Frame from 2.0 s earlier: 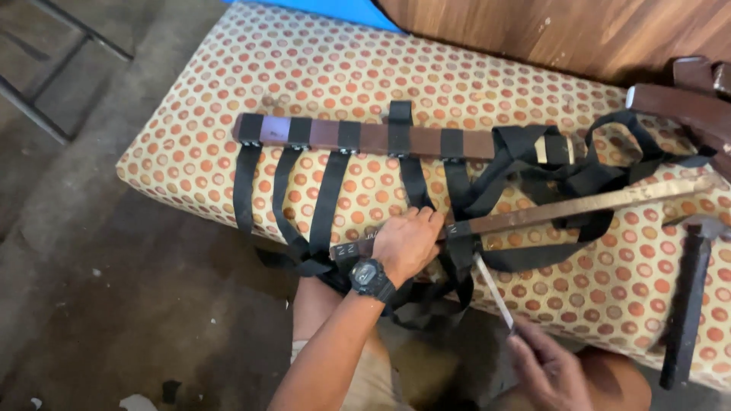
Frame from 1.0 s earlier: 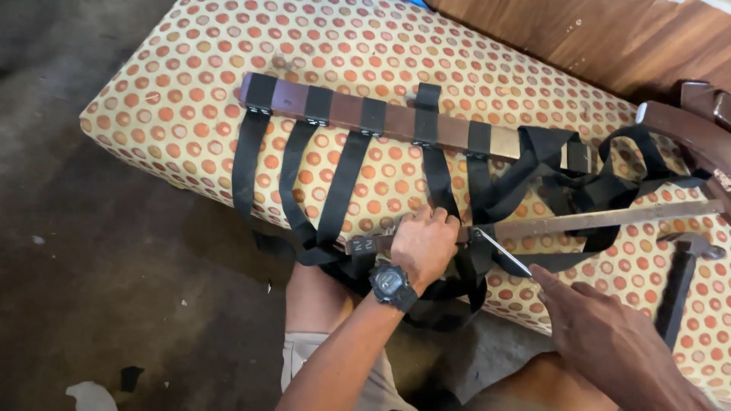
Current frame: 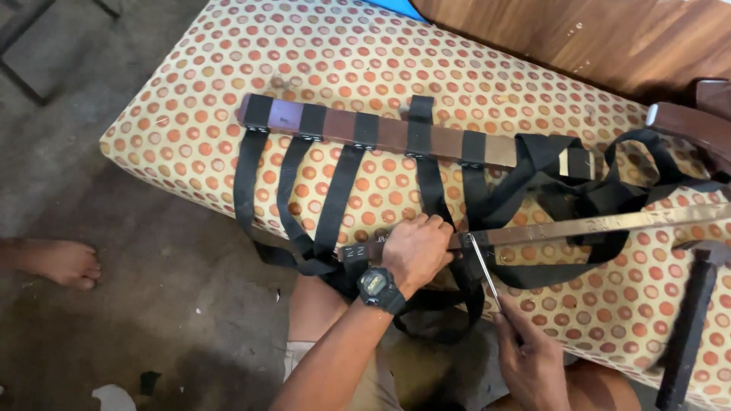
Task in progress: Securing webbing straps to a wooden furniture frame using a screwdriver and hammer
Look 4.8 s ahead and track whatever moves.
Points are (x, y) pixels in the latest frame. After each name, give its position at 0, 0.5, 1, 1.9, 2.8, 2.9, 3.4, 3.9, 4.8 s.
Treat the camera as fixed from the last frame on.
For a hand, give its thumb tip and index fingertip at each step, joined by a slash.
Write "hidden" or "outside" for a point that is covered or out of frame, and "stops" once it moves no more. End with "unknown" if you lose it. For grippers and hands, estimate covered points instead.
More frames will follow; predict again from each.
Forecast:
screwdriver with dark handle: (497, 299) (494, 295) (513, 298) (521, 267) (507, 294) (503, 292) (495, 297) (515, 317) (504, 290)
brown wooden rail with black webbing straps: (539, 233) (539, 231) (539, 233) (523, 231) (533, 233) (533, 233) (535, 228) (534, 229) (530, 232)
left hand: (452, 256)/(444, 240) (448, 255)/(440, 240) (448, 258)/(441, 243) (442, 241)/(444, 242) (451, 255)/(442, 241) stops
right hand: (501, 321)/(501, 296) (501, 297)/(482, 297) (526, 335)/(522, 296) (561, 309)/(529, 269) (515, 324)/(513, 292) (509, 320)/(508, 288) (504, 305)/(486, 313) (524, 350)/(516, 316) (520, 315)/(507, 296)

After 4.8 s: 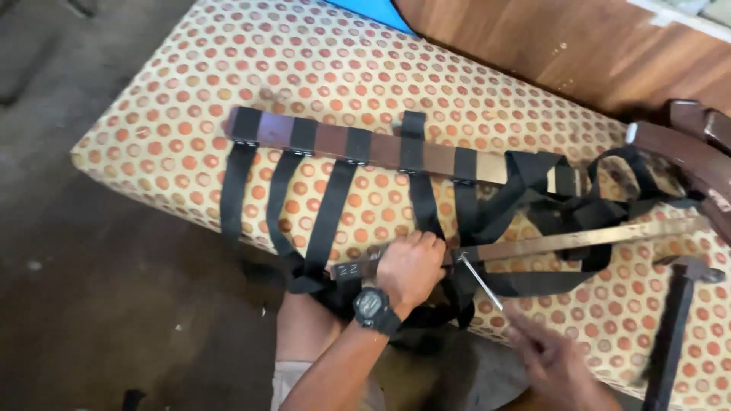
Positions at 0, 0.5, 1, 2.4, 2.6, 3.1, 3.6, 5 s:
screwdriver with dark handle: (498, 306) (483, 313) (481, 313) (557, 265) (549, 225) (506, 222) (513, 323) (519, 316)
brown wooden rail with black webbing straps: (523, 248) (532, 248) (533, 245) (527, 261) (528, 271) (541, 263) (533, 265) (526, 264)
left hand: (446, 269)/(439, 255) (442, 267)/(434, 255) (443, 268)/(434, 254) (444, 281)/(442, 261) (434, 282)/(436, 268) (464, 299)/(468, 261) (457, 286)/(455, 246) (445, 283)/(439, 264)
right hand: (514, 331)/(501, 312) (487, 336)/(486, 313) (482, 337)/(484, 313) (529, 303)/(550, 291) (524, 256)/(540, 240) (493, 240)/(490, 235) (517, 344)/(512, 327) (539, 351)/(522, 306)

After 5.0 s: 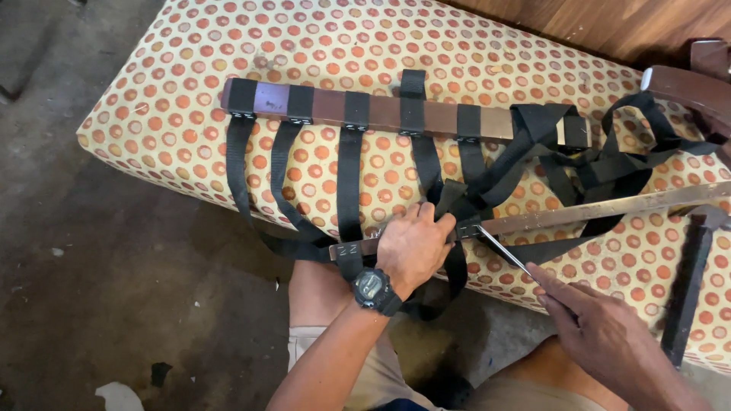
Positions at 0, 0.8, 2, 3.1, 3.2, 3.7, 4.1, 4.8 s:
screwdriver with dark handle: (527, 271) (521, 249) (480, 268) (502, 293) (499, 287) (499, 287) (491, 287) (525, 322)
left hand: (451, 245)/(444, 226) (445, 231)/(443, 231) (453, 243)/(440, 225) stops
right hand: (547, 304)/(529, 261) (581, 298)/(533, 247) (483, 282)/(471, 264) (503, 310)/(504, 292) (502, 305)/(504, 289) (500, 300)/(503, 287) (501, 288)/(482, 295) (528, 332)/(527, 296)

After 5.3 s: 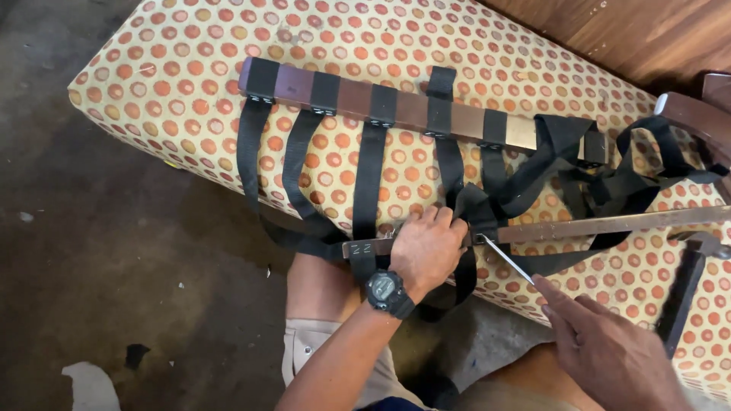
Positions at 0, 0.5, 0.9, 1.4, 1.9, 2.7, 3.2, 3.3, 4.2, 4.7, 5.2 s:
screwdriver with dark handle: (529, 280) (518, 265) (498, 285) (498, 289) (498, 293) (538, 281) (530, 281) (509, 283) stops
brown wooden rail with black webbing straps: (539, 232) (532, 220) (541, 223) (538, 225) (540, 223) (545, 223) (537, 221) (541, 219) (544, 218) stops
right hand: (547, 319)/(536, 273) (545, 307)/(524, 263) (502, 315)/(501, 288) (506, 307)/(498, 291) (507, 301)/(482, 294) (554, 318)/(544, 276) (544, 307)/(530, 275) (523, 304)/(510, 280) (514, 310)/(517, 278) stops

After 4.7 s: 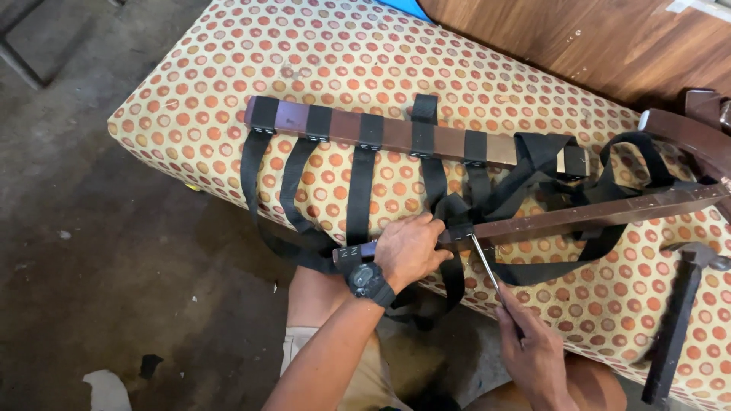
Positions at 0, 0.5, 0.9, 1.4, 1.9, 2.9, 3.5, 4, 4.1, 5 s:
screwdriver with dark handle: (496, 285) (493, 287) (490, 300) (541, 262) (501, 302) (501, 276) (488, 294) (493, 289) (493, 288) (484, 289)
brown wooden rail with black webbing straps: (530, 225) (530, 227) (533, 225) (520, 220) (527, 227) (517, 218) (526, 222) (523, 225) (523, 223) (528, 218)
left hand: (451, 255)/(437, 236) (450, 255)/(437, 235) (450, 253)/(438, 234) (449, 254)/(437, 237) (452, 255)/(441, 236) (450, 254)/(440, 238) (451, 254)/(437, 238) (452, 254)/(437, 238) (452, 256)/(437, 239) (451, 250)/(445, 208)
right hand: (500, 316)/(502, 285) (497, 316)/(498, 285) (502, 305)/(478, 298) (528, 288)/(514, 280) (511, 334)/(506, 301) (524, 317)/(508, 276) (493, 323)/(492, 291) (503, 322)/(499, 285) (504, 322)/(499, 285) (488, 310)/(487, 285)

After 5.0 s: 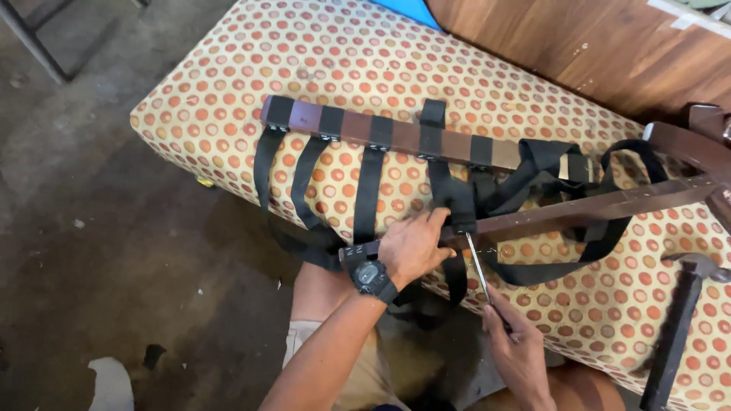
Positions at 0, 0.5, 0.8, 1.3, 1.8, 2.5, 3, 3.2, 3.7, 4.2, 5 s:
screwdriver with dark handle: (484, 290) (477, 285) (476, 287) (473, 290) (475, 292) (548, 290) (570, 359) (627, 376) outside outside outside
brown wooden rail with black webbing straps: (530, 221) (531, 222) (530, 219) (530, 223) (533, 221) (536, 229) (527, 226) (521, 223) (525, 213) (603, 250) (561, 237)
left hand: (453, 251)/(449, 209) (454, 254)/(445, 218) (453, 253)/(443, 219) (452, 255)/(443, 224) (452, 255)/(444, 226) (465, 244)/(461, 213) (429, 249)/(414, 200) (427, 256)/(414, 213) (428, 228)/(432, 196) (581, 248)/(583, 221) (596, 253)/(571, 225)
right hand: (488, 310)/(488, 286) (479, 308)/(479, 282) (478, 308)/(477, 282) (475, 310)/(476, 284) (475, 309)/(471, 315) (532, 304)/(511, 304) (549, 357)/(539, 355) (605, 379)/(594, 374) outside outside outside/(728, 330)

